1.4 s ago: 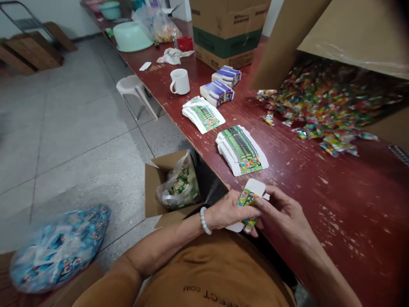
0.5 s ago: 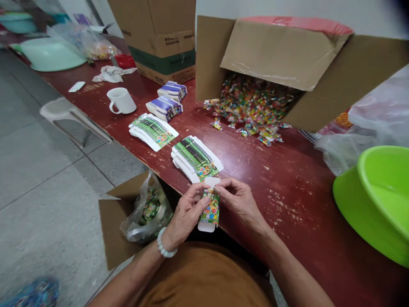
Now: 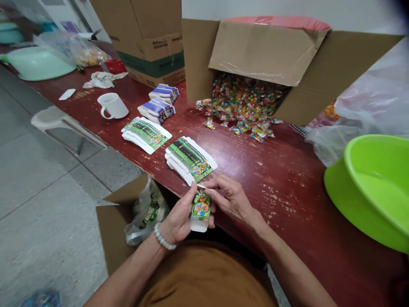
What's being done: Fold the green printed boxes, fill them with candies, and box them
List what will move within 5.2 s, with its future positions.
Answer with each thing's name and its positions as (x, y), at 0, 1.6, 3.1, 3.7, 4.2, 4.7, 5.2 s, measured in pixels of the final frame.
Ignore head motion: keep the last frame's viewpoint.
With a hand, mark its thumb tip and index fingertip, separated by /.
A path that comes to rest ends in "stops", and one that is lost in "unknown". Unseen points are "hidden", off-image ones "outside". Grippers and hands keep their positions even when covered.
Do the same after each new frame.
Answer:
right hand: (206, 192)/(203, 191) (249, 141)/(246, 138) (207, 188)/(201, 190) (204, 188)/(200, 184) (201, 194)/(201, 181) (201, 191)/(201, 193) (200, 195)/(199, 194)

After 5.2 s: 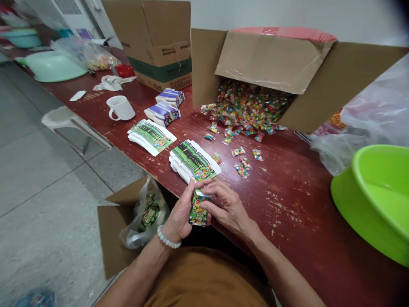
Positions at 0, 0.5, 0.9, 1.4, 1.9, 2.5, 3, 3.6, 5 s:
green printed candy box: hidden hidden hidden hidden hidden (196, 200) (186, 207) (208, 216) (211, 202)
green printed candy box: hidden hidden hidden hidden hidden (198, 192) (185, 202) (200, 208) (232, 225)
left hand: (198, 179)/(212, 179) (200, 183)/(215, 189) (206, 188)/(215, 183) (192, 192)/(202, 191) (166, 190)/(162, 179) (202, 182)/(192, 162) (191, 180)/(193, 167) (199, 189)/(219, 212) (205, 188)/(224, 202)
right hand: (205, 199)/(204, 197) (204, 191)/(205, 194) (206, 199)/(205, 202) (192, 229)/(190, 194) (217, 176)/(222, 165) (224, 169)/(222, 170) (199, 199)/(202, 198) (218, 183)/(215, 184) (242, 205)/(246, 205)

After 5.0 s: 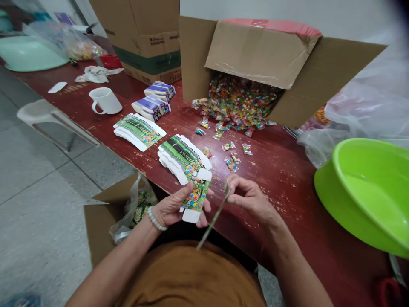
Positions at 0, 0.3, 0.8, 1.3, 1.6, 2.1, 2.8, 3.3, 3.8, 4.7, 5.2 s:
green printed candy box: (196, 195) (195, 197) (197, 197) (200, 203) (199, 209) (201, 212) (206, 194) (207, 205) (202, 204) (203, 206) (203, 201)
green printed candy box: (215, 217) (229, 207) (231, 215) stops
left hand: (191, 182)/(211, 196) (186, 193)/(208, 198) (203, 207)/(209, 217) (204, 212)/(209, 219) (210, 210)/(210, 223) (212, 217)/(210, 224) (208, 195)/(200, 181) (208, 194)/(203, 185) (205, 183)/(207, 185) (204, 183)/(215, 182) (206, 180)/(213, 178)
right hand: (226, 197)/(231, 197) (231, 189)/(232, 187) (205, 196)/(201, 188) (209, 198)/(203, 195) (211, 199)/(208, 197) (206, 201)/(212, 200) (210, 184)/(208, 184) (212, 182)/(210, 186) (209, 186)/(209, 187) (209, 186)/(213, 191) (209, 188)/(207, 188)

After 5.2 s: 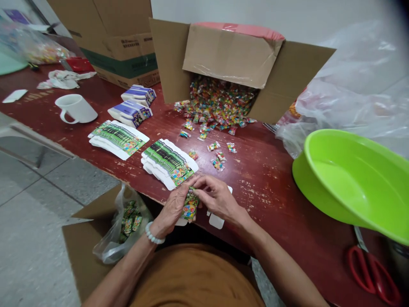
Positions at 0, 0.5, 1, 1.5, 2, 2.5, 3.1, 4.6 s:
green printed candy box: (189, 206) (189, 207) (160, 251) (170, 224) (172, 217) (170, 219) (175, 222) hidden
green printed candy box: (218, 214) (218, 214) (218, 214) (218, 214) (218, 214) (218, 214) (218, 214) (202, 222)
colorful wrapped candy: (218, 165) (218, 165) (217, 167) (181, 201) hidden hidden hidden hidden
right hand: (194, 192)/(192, 192) (197, 184)/(193, 181) (218, 168)/(221, 168) (188, 202)/(180, 197) (188, 190)/(184, 188) (179, 200)/(177, 201) (181, 205)/(180, 211) (213, 203)/(219, 189)

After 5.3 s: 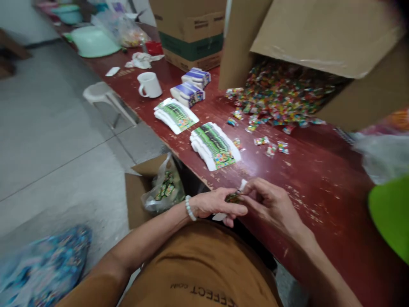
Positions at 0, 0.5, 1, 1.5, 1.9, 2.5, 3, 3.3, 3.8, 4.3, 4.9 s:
green printed candy box: (233, 201) (218, 205) (212, 191) (227, 180) (227, 189) (224, 187) (226, 181) (232, 186) (201, 213) (236, 182) (235, 186)
left hand: (251, 214)/(244, 210) (238, 230)/(232, 217) (233, 195)/(229, 198) (226, 186)/(217, 165) (225, 181)/(224, 179) (219, 168)/(230, 177) (223, 168)/(231, 172) (225, 174)/(228, 171) (192, 217)/(194, 205) (226, 191)/(229, 180) (233, 191)/(234, 177)
right hand: (240, 196)/(242, 199) (233, 210)/(232, 199) unknown

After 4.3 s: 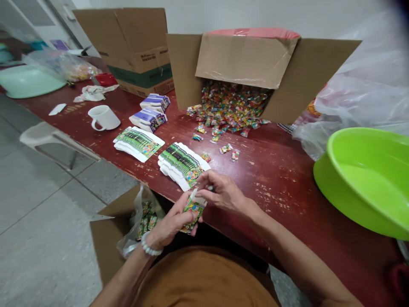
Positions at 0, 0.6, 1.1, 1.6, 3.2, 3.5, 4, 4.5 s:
left hand: (200, 214)/(202, 199) (205, 212)/(206, 195) (194, 194)/(205, 197) (187, 191)/(205, 188) (192, 183)/(185, 173) (191, 180)/(185, 171) (191, 178)/(184, 171) (200, 192)/(197, 182)
right hand: (198, 194)/(197, 185) (203, 198)/(196, 190) (197, 199)/(196, 198) (195, 199)/(198, 203) (218, 165)/(220, 155) (200, 173)/(203, 165) (198, 176)/(202, 168) (200, 177)/(202, 179)

